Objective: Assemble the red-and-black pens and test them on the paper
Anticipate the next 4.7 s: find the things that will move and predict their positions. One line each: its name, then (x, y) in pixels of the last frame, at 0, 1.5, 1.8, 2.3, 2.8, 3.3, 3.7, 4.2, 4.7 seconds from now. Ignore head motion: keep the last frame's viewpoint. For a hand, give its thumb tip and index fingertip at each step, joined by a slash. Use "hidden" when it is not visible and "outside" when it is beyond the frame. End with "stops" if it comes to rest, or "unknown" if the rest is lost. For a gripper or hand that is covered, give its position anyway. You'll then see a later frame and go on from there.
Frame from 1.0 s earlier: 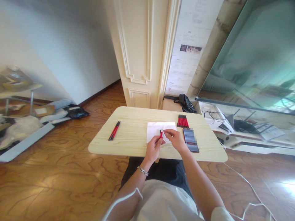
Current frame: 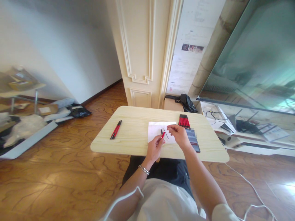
thin pen refill: (166, 134) (166, 126) (171, 123) (166, 128) stops
right hand: (169, 129)/(167, 128) (167, 127)/(167, 128) (173, 120)/(172, 119) (166, 129)/(165, 130) (166, 130)/(166, 130) (166, 132)/(165, 132) (167, 132)/(166, 133) (170, 122)/(170, 121) (167, 125)/(166, 124)

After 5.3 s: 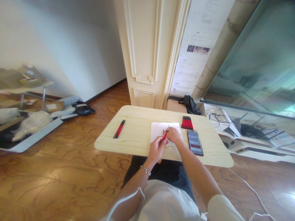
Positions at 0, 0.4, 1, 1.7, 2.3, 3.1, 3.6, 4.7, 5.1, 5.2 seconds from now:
black pen grip tip: (164, 131) (175, 121) (170, 128) (170, 131) (171, 132) (173, 133) (171, 132) (169, 133) (165, 132) (158, 133)
right hand: (164, 133)/(166, 134) (178, 118)/(178, 116) (171, 126)/(171, 122) (172, 129)/(170, 127) (170, 131)/(169, 132) (171, 130)/(172, 133) (170, 130)/(171, 132) (170, 131)/(168, 132) (170, 132)/(167, 131) (172, 135)/(170, 135)

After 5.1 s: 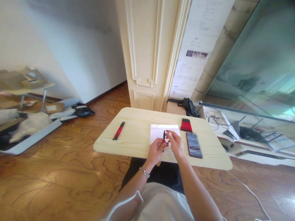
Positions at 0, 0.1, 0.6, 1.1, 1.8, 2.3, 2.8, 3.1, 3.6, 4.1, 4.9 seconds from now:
red-and-black pen (red barrel): (164, 141) (161, 141) (166, 141) (179, 139) (178, 141) (178, 137) (182, 136) (180, 138) (177, 140) (177, 140) (185, 137)
black pen grip tip: (164, 134) (157, 134) (157, 146) (170, 147) (170, 148) (170, 141) (175, 139) (169, 137) (168, 140) (169, 140) (175, 143)
left hand: (166, 143)/(165, 143) (164, 142)/(162, 141) (168, 143)/(167, 140) (159, 141)/(159, 138) (160, 142)/(160, 139) (162, 145)/(163, 141) (159, 143)/(161, 142) stops
right hand: (169, 134)/(167, 132) (171, 137)/(169, 137) (175, 137)/(172, 137) (186, 133)/(182, 137) (185, 133)/(182, 137) (189, 130)/(185, 132) (189, 130)/(182, 134) (175, 134)/(174, 137) (169, 140)/(169, 141) (171, 140)/(170, 141) (182, 132)/(181, 132)

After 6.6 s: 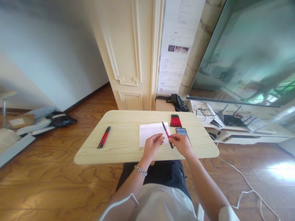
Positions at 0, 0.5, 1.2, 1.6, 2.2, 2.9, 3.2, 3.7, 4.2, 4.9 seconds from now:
red-and-black pen (red barrel): (168, 136) (175, 129) (181, 122) stops
black pen grip tip: (164, 126) (172, 122) (180, 117) (179, 117) hidden hidden hidden hidden hidden hidden
red-and-black pen (red barrel): (105, 138) (105, 138) (105, 138) (105, 138) (104, 138) (128, 134) (154, 138) (158, 139) stops
black pen grip tip: hidden hidden hidden hidden (107, 130) (130, 125) (154, 129) (156, 131) stops
left hand: (162, 138)/(163, 136) (152, 142)/(153, 140) (152, 143)/(153, 141) (147, 142)/(147, 140) (104, 143)/(103, 144) (126, 142)/(128, 146) (154, 147)/(155, 150) (148, 142)/(149, 144) (145, 141)/(146, 142) (145, 142)/(146, 144)

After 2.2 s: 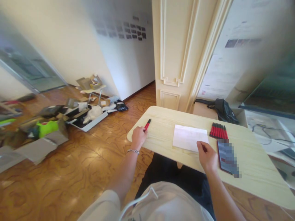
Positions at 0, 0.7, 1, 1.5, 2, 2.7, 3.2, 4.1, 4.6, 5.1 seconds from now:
red-and-black pen (red barrel): (147, 126) (166, 129) (190, 141) (193, 143) (192, 144) (192, 144) (194, 144) (192, 149) (190, 155) (191, 157)
black pen grip tip: (150, 121) (169, 122) (192, 132) (192, 135) (191, 136) (190, 135) (191, 135) (193, 138) (193, 142) (193, 144)
left hand: (146, 130)/(145, 131) (163, 135)/(163, 139) (189, 150)/(188, 153) (183, 143)/(183, 145) (180, 141)/(180, 142) (180, 142)/(180, 143) (180, 142)/(180, 143) (194, 147)/(192, 148) (193, 149)/(192, 153) (193, 150)/(195, 153)
right hand: (199, 144)/(199, 144) (192, 144)/(190, 143) (191, 142)/(190, 140) (193, 142)/(192, 140) (202, 141)/(199, 143) (189, 136)/(193, 138) (191, 135)/(193, 139) (195, 138)/(192, 140) (196, 139)/(190, 141) (195, 140)/(192, 141)

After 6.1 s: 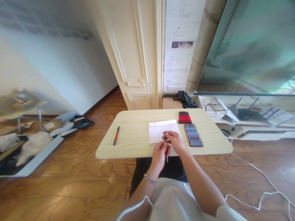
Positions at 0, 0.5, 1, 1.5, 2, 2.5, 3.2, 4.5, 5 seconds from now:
red-and-black pen (red barrel): (166, 149) (166, 149) (165, 151) (161, 153) (163, 152) (164, 153) (162, 152) (163, 151) (165, 151)
black pen grip tip: (165, 136) (166, 135) (166, 130) (164, 131) (162, 133) (159, 133) stops
thin pen refill: hidden hidden (166, 138) (161, 138) (162, 138) (163, 139) (161, 138) (165, 131) (166, 132)
left hand: (167, 142)/(169, 144) (166, 142)/(168, 143) (167, 143)/(168, 140) (162, 144)/(163, 141) (164, 143)/(165, 141) (165, 144)/(166, 142) (162, 143)/(163, 140) (163, 141)/(162, 139) (165, 142)/(163, 138)
right hand: (166, 133)/(164, 134) (165, 134)/(164, 134) (168, 128)/(166, 128) (165, 132)/(166, 131) (165, 131)/(165, 136) (170, 129)/(170, 131) (165, 131)/(166, 133) (165, 133)/(165, 137) (167, 141)/(164, 145)

